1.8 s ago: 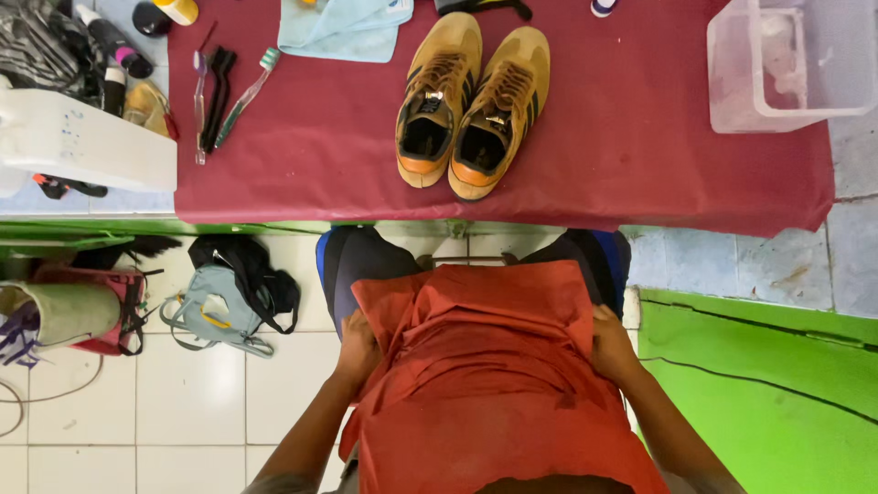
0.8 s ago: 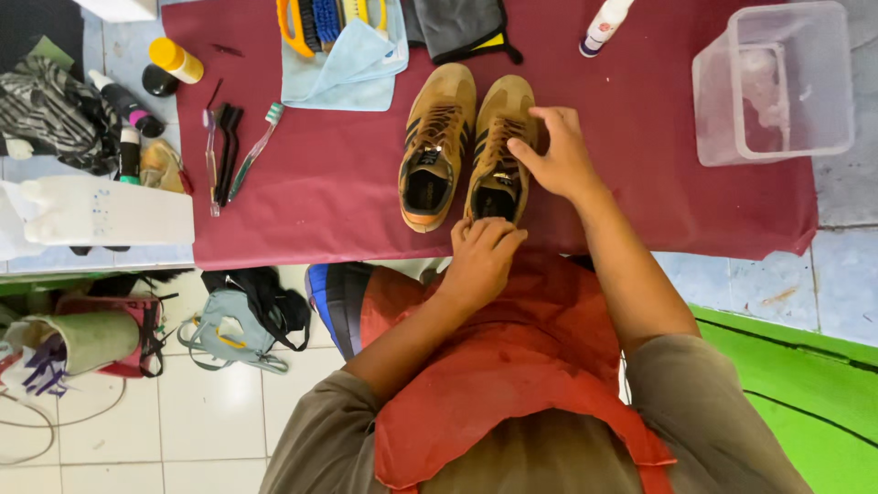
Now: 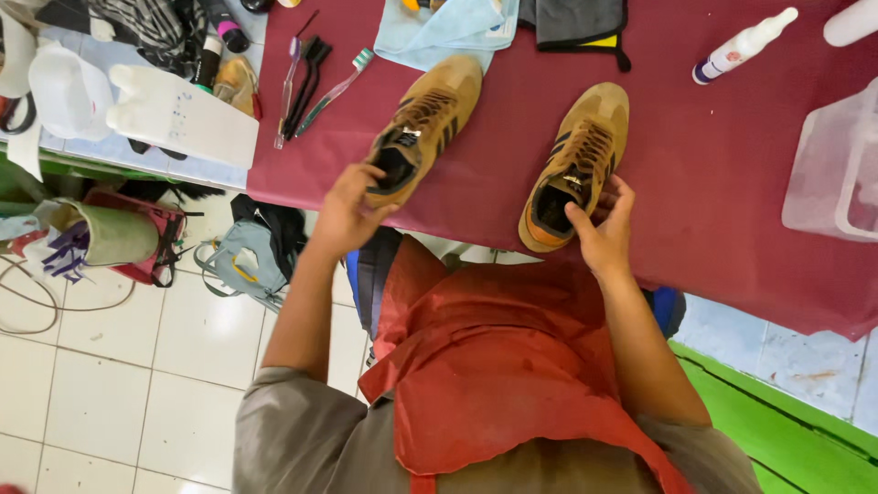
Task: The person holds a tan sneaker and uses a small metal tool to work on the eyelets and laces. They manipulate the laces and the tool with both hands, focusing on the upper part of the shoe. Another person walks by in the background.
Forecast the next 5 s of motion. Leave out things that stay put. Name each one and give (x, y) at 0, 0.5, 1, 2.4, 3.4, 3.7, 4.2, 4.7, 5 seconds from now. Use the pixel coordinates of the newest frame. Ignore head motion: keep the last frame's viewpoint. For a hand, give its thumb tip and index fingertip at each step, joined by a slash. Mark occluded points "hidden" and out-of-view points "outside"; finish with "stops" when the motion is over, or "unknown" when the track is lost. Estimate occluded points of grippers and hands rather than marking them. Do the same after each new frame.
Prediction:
tan sneaker with black stripes: (576, 166) (580, 166) (605, 214) (570, 176) (548, 197) (543, 198) (539, 198) (541, 197) (537, 190)
tan sneaker with black stripes: (425, 130) (404, 129) stops
left hand: (398, 205)/(378, 192) (336, 174)/(343, 144) (526, 136)/(538, 111) (510, 128)/(488, 144) (487, 129)/(491, 105) (492, 126)/(495, 104) (491, 126)/(495, 105) (498, 114)/(506, 93) (517, 97)/(568, 108)
right hand: (563, 201)/(610, 173) (573, 204)/(610, 174) (651, 229)/(615, 197) (684, 195)/(629, 192) (604, 278)/(672, 220) (600, 280)/(663, 227) (606, 277)/(655, 227) (587, 287)/(645, 235) (510, 309)/(546, 293)

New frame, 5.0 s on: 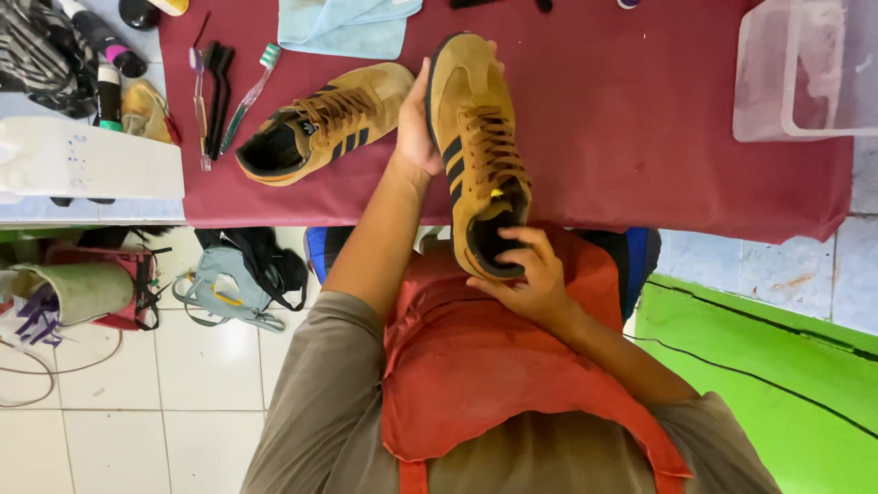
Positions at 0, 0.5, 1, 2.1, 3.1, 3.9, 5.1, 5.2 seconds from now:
tan sneaker with black stripes: (481, 154) (526, 147) (520, 159) (507, 163) (529, 159) stops
small metal pin tool: hidden hidden hidden (523, 143) (538, 151) (535, 156) (540, 140) (542, 140)
left hand: (426, 60)/(484, 61) (385, 133)/(423, 120) (497, 203)/(487, 175) (510, 203)/(489, 133) (529, 152)/(531, 148) (527, 152)/(529, 149) (532, 145)/(540, 138) (532, 144)/(540, 139)
right hand: (470, 283)/(502, 259) (603, 168)/(632, 124) (559, 76)/(553, 62) (510, 160)/(520, 151) (534, 162)/(544, 144) (534, 161)/(545, 159) (546, 147)/(546, 139) (546, 150)/(552, 146)

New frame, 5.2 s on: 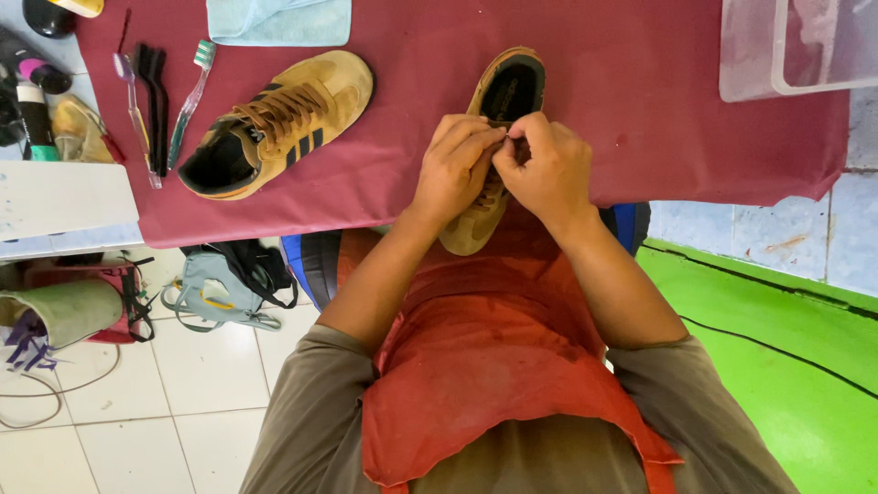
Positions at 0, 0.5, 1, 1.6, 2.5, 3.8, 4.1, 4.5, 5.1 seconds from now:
small metal pin tool: (506, 130) (511, 131) (509, 133) (505, 149) (501, 149) (504, 148) stops
left hand: (494, 137)/(503, 132) (494, 138)/(506, 132) (497, 139)/(501, 132) (495, 147)/(499, 158) (490, 138)/(493, 140) (495, 146)/(497, 146) stops

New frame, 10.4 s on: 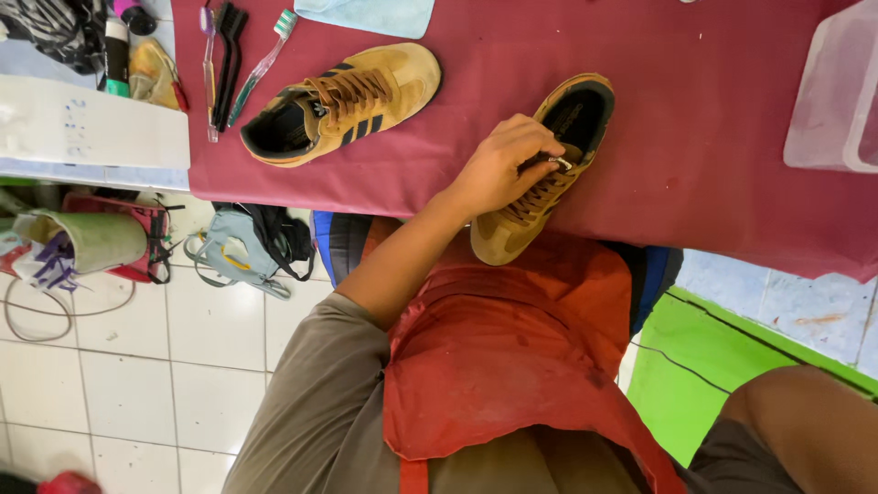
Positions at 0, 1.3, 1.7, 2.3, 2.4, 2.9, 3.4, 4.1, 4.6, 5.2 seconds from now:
tan sneaker with black stripes: (543, 169) (511, 169) (512, 170) (519, 174) (519, 179) (522, 211) (508, 212) stops
small metal pin tool: (561, 163) (513, 175) (517, 181) (522, 202) (524, 209) (532, 238) (527, 206) (526, 198) (524, 203) (522, 211)
left hand: (559, 161)/(563, 154) (498, 173)/(507, 166) (506, 179)/(509, 175) (509, 194)/(512, 193) (510, 203)/(513, 203) (519, 231)/(526, 229) (517, 204)/(524, 201) (518, 197)/(520, 199) (515, 199)/(521, 199) (516, 203)/(515, 206)
right hand: (838, 240)/(841, 240) (516, 178)/(514, 170) (521, 182)/(519, 180) (526, 202)/(532, 194) (528, 210)/(534, 200) (533, 235)/(541, 229) (539, 209)/(538, 207) (532, 200)/(538, 203) (534, 206)/(537, 206) (531, 217)/(533, 212)

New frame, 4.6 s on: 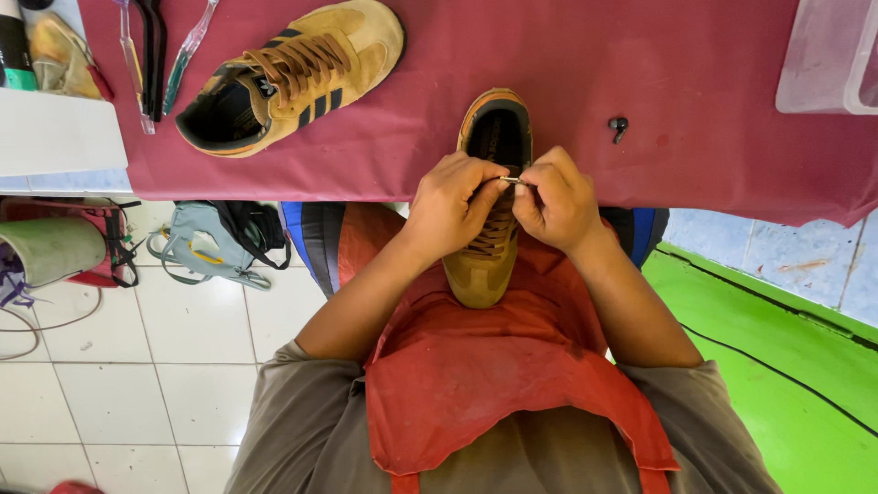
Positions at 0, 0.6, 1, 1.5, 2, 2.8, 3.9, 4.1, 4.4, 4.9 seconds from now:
small metal pin tool: (510, 180) (509, 189) (508, 195) (507, 198) (510, 199) (510, 188) (505, 182) (509, 179) (506, 174) (495, 160)
left hand: (501, 177)/(507, 177) (503, 183)/(502, 186) (501, 189)/(498, 194) (506, 201)/(497, 191) (509, 199)/(493, 196) (508, 192)/(499, 186) (502, 182)/(504, 187) (504, 182)/(507, 177) (498, 174)/(502, 167) (481, 163)/(487, 161)
right hand: (521, 182)/(524, 181) (518, 194)/(519, 188) (517, 194)/(517, 192) (518, 198)/(517, 195) (516, 199)/(518, 195) (518, 189)/(523, 189) (518, 182)/(524, 185) (521, 177)/(526, 183) (517, 176)/(520, 181) (510, 156)/(505, 161)

